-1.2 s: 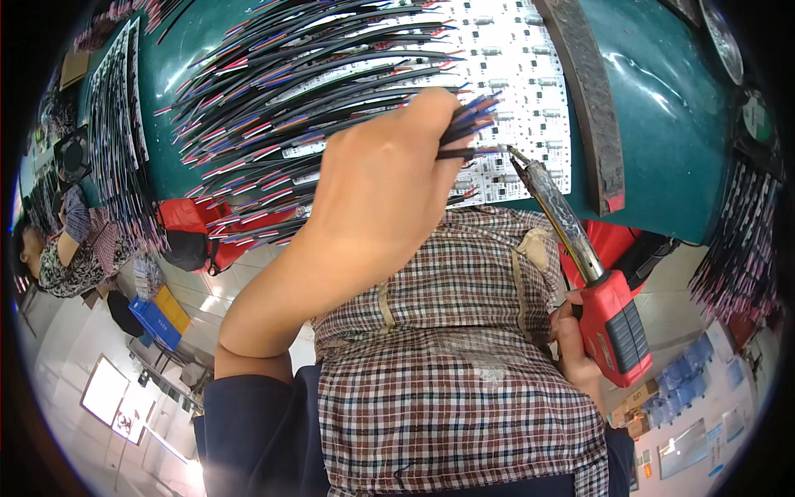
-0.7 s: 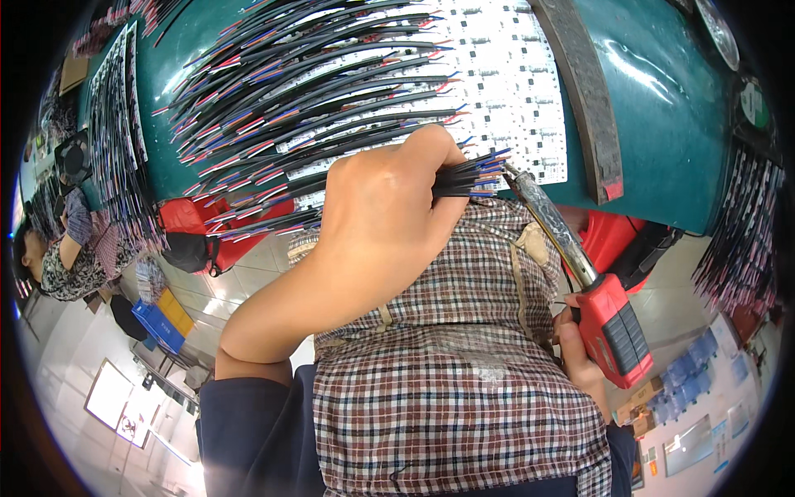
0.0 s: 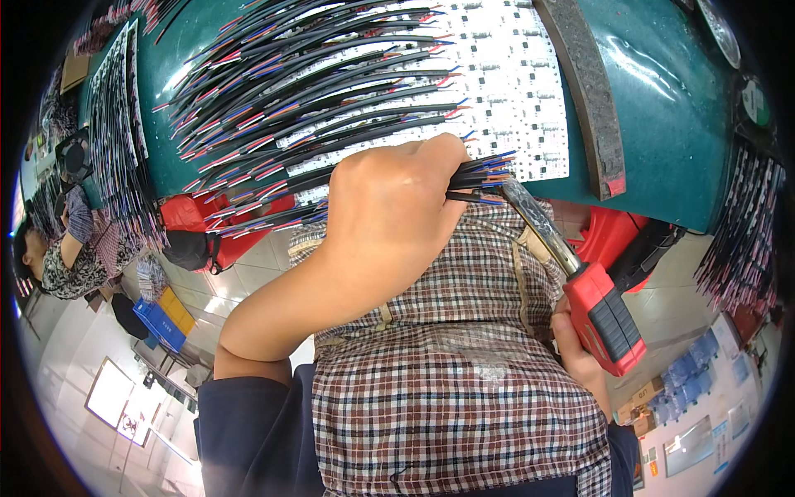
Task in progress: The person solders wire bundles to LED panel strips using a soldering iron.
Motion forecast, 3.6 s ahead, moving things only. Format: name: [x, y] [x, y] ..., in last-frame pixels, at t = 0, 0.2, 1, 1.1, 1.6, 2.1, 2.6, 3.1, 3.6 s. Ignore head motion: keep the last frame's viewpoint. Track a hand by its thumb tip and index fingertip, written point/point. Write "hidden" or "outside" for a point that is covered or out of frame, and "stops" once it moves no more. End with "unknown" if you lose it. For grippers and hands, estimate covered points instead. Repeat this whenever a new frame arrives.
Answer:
red soldering iron gun: [581, 280] [591, 283] [581, 284] [594, 286] [627, 276] [581, 279] [606, 281] [652, 268] [655, 259]
bundle of black wires with blue and red tips: [470, 178] [471, 178] [471, 169] [473, 169] [491, 179] [473, 165] [472, 163] outside hidden
left hand: [458, 179]/[451, 167] [458, 178]/[453, 167] [468, 174]/[449, 162] [468, 173]/[450, 162] [461, 197]/[449, 174] [460, 174]/[456, 159] [456, 172]/[452, 155] outside outside
right hand: [543, 323]/[555, 301] [545, 327]/[558, 306] [543, 328]/[556, 305] [549, 328]/[560, 308] [576, 311]/[576, 306] [546, 323]/[559, 303] [557, 324]/[566, 307] [607, 298]/[606, 298] [612, 295]/[612, 293]

